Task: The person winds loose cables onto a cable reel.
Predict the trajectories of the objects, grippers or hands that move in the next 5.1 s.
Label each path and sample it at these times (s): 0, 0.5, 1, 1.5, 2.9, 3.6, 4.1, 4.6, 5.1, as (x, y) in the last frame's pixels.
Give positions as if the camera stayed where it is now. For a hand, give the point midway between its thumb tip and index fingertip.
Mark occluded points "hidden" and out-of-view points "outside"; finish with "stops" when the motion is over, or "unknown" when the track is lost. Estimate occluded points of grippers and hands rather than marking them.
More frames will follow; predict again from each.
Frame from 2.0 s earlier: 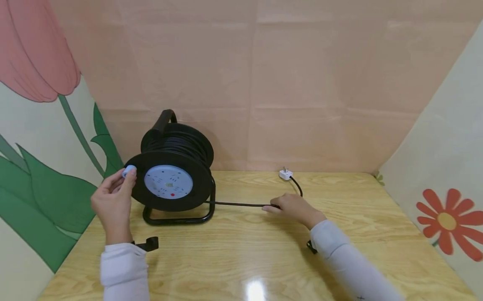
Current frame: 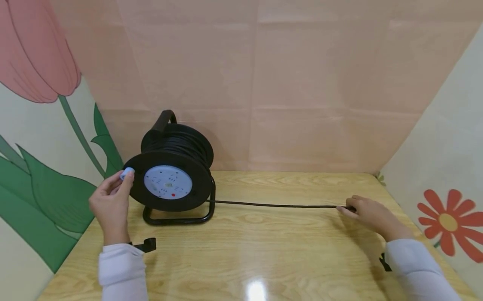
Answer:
black cable with white plug: (281, 206) (281, 203) (279, 202) (277, 194) (264, 198) (260, 198) (255, 199) (252, 199) (249, 200)
left hand: (141, 171) (141, 172) (146, 167) (153, 161) (182, 160) (199, 165) (206, 171) (214, 180) (216, 187)
right hand: (355, 212) (354, 207) (347, 201) (338, 191) (318, 195) (306, 192) (300, 200) (292, 202) (287, 204)

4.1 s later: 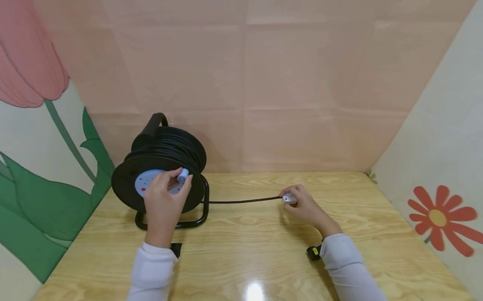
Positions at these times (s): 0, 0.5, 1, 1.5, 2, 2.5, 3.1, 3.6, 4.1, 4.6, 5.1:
black cable with white plug: (250, 201) (246, 200) (243, 202) (240, 202) (234, 198) (230, 200) (223, 204) (219, 206) (215, 208) (210, 205) hidden
left hand: (199, 174) (207, 182) (209, 189) (210, 197) (209, 206) (201, 212) (191, 219) (183, 221) (177, 222) (170, 221) (159, 217)
right hand: (294, 200) (287, 202) (281, 204) (273, 206) (261, 200) (253, 202) (240, 205) (233, 208) (228, 209) (252, 205) (285, 203)

